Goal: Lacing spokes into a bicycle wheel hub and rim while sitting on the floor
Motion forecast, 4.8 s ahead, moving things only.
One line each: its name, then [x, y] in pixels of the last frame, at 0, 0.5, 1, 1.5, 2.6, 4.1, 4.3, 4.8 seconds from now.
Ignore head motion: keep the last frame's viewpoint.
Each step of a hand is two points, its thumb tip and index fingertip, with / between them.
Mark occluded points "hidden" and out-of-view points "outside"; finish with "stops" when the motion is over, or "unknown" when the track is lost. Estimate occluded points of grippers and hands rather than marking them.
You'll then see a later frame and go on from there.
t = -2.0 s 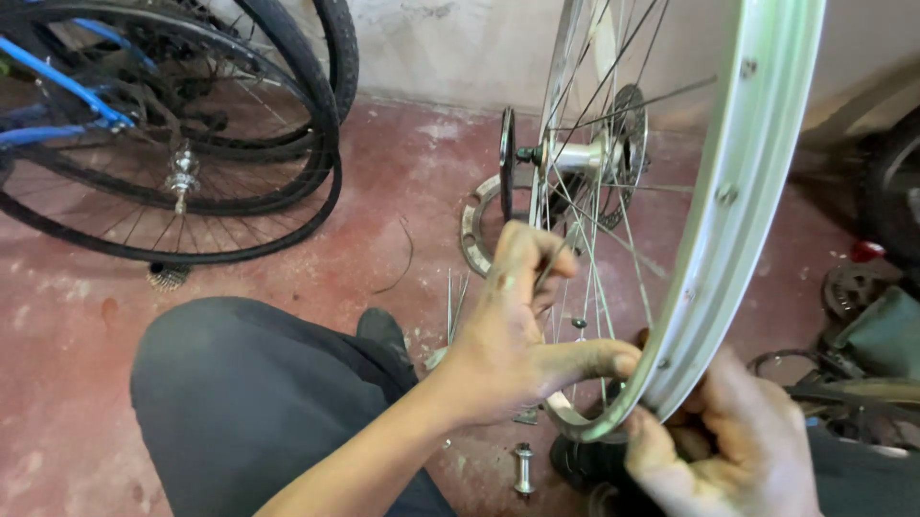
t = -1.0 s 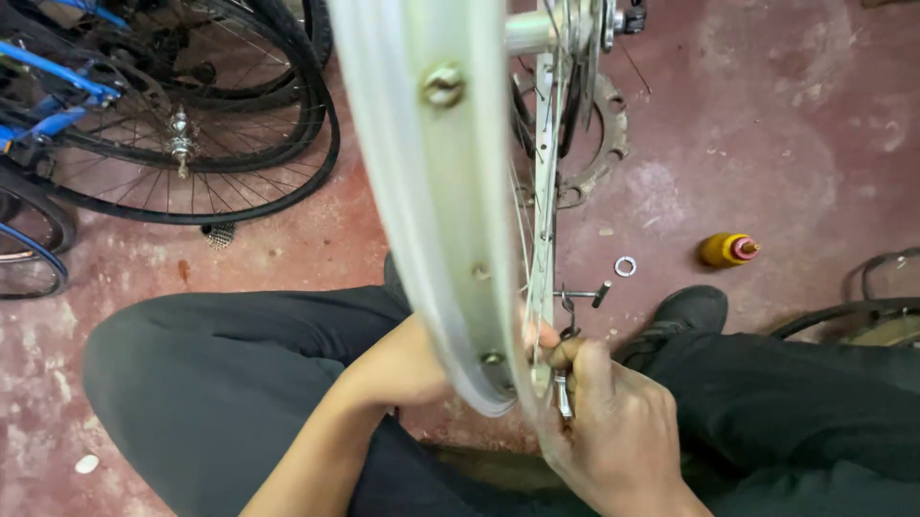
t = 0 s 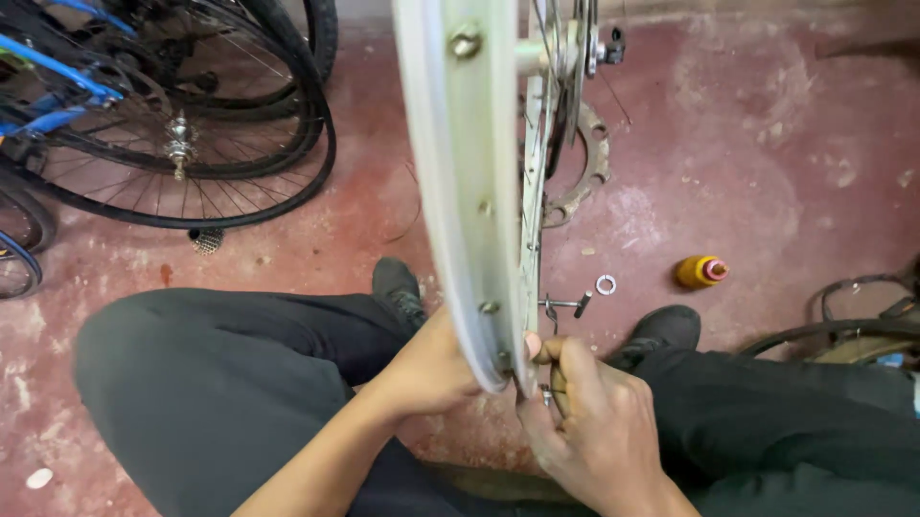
silver bicycle wheel with disc rotor: [496, 158] [539, 109] [519, 31] [526, 5] [513, 30] [517, 29] [513, 26] [507, 26]
thin metal spoke: hidden hidden hidden hidden [412, 120] hidden [462, 120] [431, 120]
left hand: [532, 350]/[531, 348] [516, 323]/[515, 295] [520, 192]/[514, 156] [529, 172]/[535, 151] [528, 206]/[516, 183] [515, 200]/[562, 168] [510, 206]/[552, 181] [505, 215]/[530, 190]
right hand: [533, 389]/[542, 357] [538, 369]/[546, 370] [563, 197]/[538, 189] [573, 204]/[567, 214] [576, 212]/[614, 209] [590, 225]/[645, 221] [584, 221]/[641, 221] [586, 229]/[638, 229]

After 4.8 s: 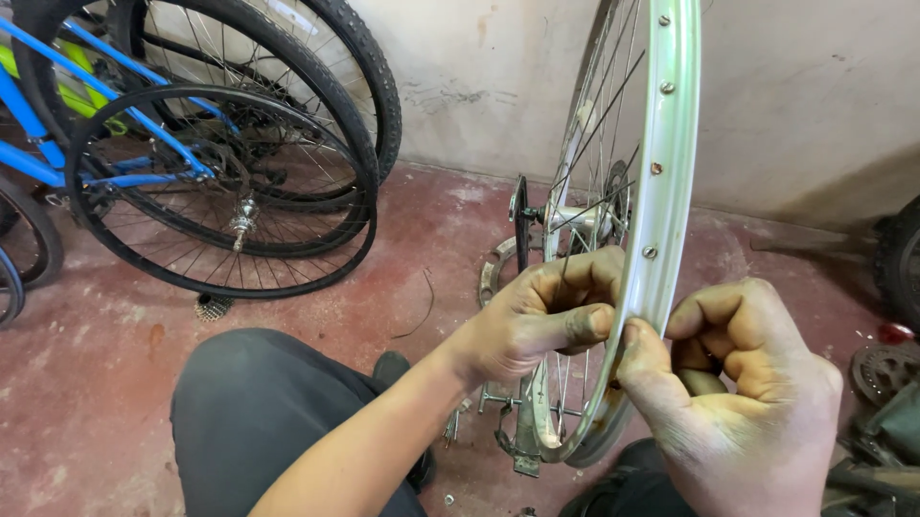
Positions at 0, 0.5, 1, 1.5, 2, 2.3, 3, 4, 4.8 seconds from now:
thin metal spoke: [566, 258] [589, 265] [590, 272] [592, 271] [591, 268] [569, 253] [575, 255] [595, 263] [563, 216]
small spoke nipple: hidden hidden hidden hidden hidden hidden [630, 326] [765, 320] hidden
left hand: [612, 323]/[622, 311] [616, 305]/[636, 304] [615, 302]/[635, 310] [616, 299]/[645, 298] [613, 306]/[625, 319] [607, 326]/[618, 306] [617, 323]/[624, 311] [633, 308]/[643, 280] [568, 254]/[568, 192]
right hand: [640, 340]/[677, 345] [642, 340]/[673, 346] [643, 337]/[673, 343] [643, 336]/[673, 346] [640, 338]/[666, 341] [640, 342]/[656, 336] [645, 357]/[677, 319] [785, 322]/[766, 325] [632, 292]/[652, 267]

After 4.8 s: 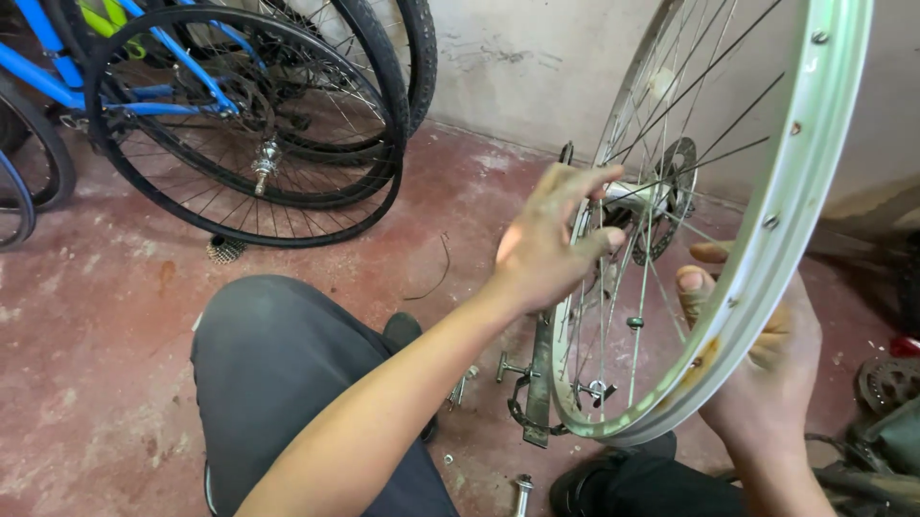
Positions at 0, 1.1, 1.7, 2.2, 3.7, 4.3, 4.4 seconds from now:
thin metal spoke: [611, 198] [539, 199] [528, 223] [572, 78] [430, 180] [489, 151] [497, 144]
thin metal spoke: hidden hidden hidden hidden [557, 175] [568, 190] [572, 197]
left hand: [610, 238]/[620, 173] [593, 194]/[629, 188] [609, 162]/[623, 156] [589, 127]/[590, 134] [498, 160]/[477, 161] [532, 173]/[510, 184] [530, 179]/[510, 182]
right hand: [682, 283]/[703, 259] [631, 320]/[653, 375] [632, 317]/[653, 369] [609, 351]/[621, 382] [605, 364]/[614, 389] [594, 385]/[605, 393] [589, 390]/[610, 406]

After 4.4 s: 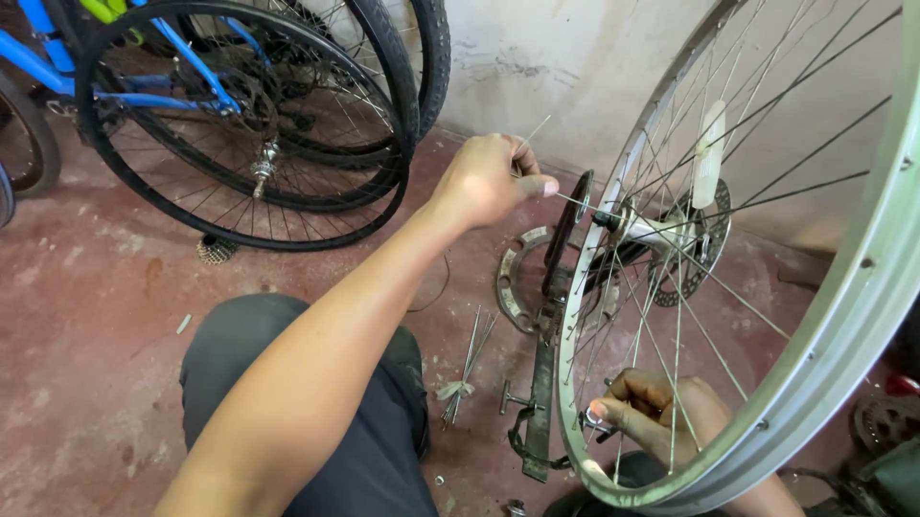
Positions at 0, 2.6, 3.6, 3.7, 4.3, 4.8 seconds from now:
silver bicycle wheel with disc rotor: [712, 237] [681, 251] stops
thin metal spoke: [515, 151] [534, 196] [462, 308] [466, 306] [466, 335] [481, 383]
thin metal spoke: [589, 210] [536, 203] [478, 310] [475, 308] [472, 342] [481, 383]
tied bundle of spokes: [464, 371] [464, 371] [464, 371] [464, 371] [464, 371] [488, 360]
left hand: [547, 188]/[526, 191] [556, 159]/[614, 186] [433, 230]/[480, 286] [435, 225]/[476, 279] [463, 265]/[479, 295] [480, 328]/[489, 335]
right hand: [596, 409]/[616, 426] [851, 415]/[813, 400] [485, 420]/[478, 426] [480, 419]/[478, 439] [464, 424]/[464, 434] [477, 436]/[478, 446]

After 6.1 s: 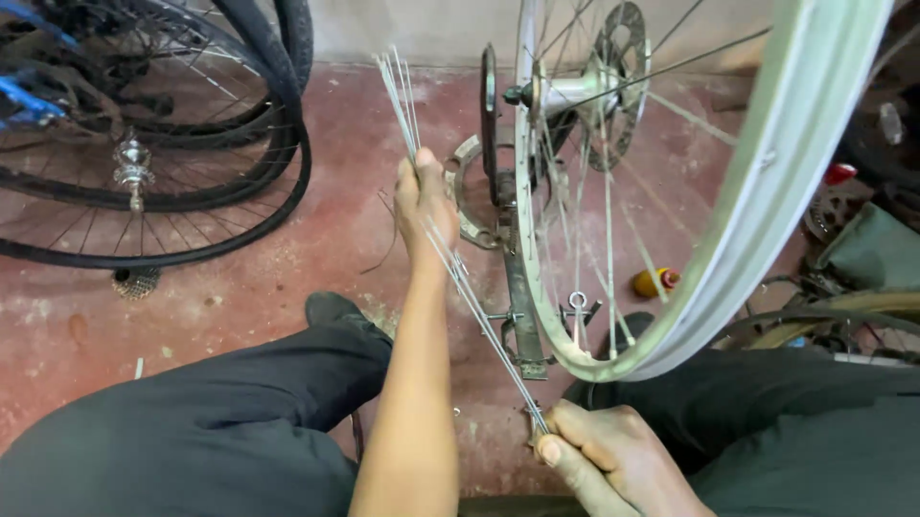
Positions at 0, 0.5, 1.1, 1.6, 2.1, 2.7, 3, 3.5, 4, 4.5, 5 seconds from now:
thin metal spoke: [489, 330] [505, 278] [506, 273] [507, 243] [527, 237] [522, 235] [547, 230] [517, 240] [515, 254] [519, 274] [493, 252]
thin metal spoke: [492, 330] [506, 278] [507, 273] [509, 243] [530, 237] [524, 235] [548, 230] [518, 241] [516, 254] [520, 274] [495, 252]
tied bundle of spokes: [424, 180] [457, 166] [462, 239] [468, 245] [483, 245] [484, 243] [457, 259] [450, 238] [426, 214] [362, 225] [420, 202]
left hand: [420, 158]/[441, 178] [454, 147]/[470, 142] [459, 230]/[478, 213] [480, 266]/[495, 240] [494, 272]/[508, 251] [498, 265]/[506, 249] [475, 247]/[463, 212] [458, 244]/[459, 208] [436, 209]/[458, 199] [355, 198]/[392, 265] [422, 208]/[466, 216]
right hand: [543, 449]/[559, 465] [538, 418]/[533, 436] [494, 381]/[490, 386] [491, 362]/[489, 373] [500, 356]/[496, 357] [504, 360]/[498, 377] [512, 354]/[504, 365] [496, 365]/[489, 375] [502, 369]/[496, 387] [528, 311]/[504, 338] [520, 305]/[492, 325]

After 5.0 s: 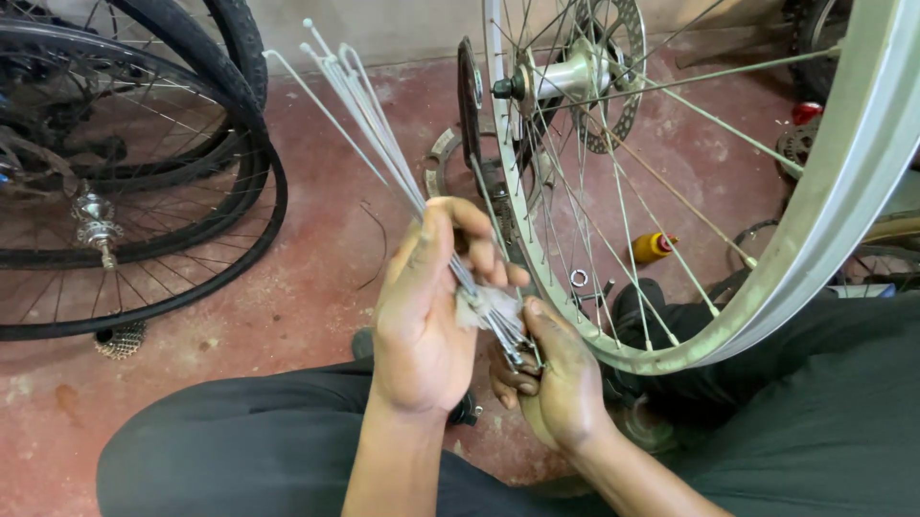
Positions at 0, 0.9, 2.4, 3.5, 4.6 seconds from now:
thin metal spoke: [500, 251] [464, 301] [479, 301] [514, 245] [440, 232]
thin metal spoke: [502, 251] [466, 301] [482, 301] [517, 245] [443, 232]
tied bundle of spokes: [424, 215] [424, 322] [392, 265] [457, 278] [430, 300]
left hand: [432, 225]/[478, 225] [304, 218]/[340, 242] [340, 331]/[336, 318] [514, 244]/[525, 225] [414, 203]/[420, 181]
right hand: [536, 302]/[510, 327] [518, 337]/[504, 365] [486, 343]/[478, 369] [486, 373]/[481, 376] [528, 346]/[503, 344]

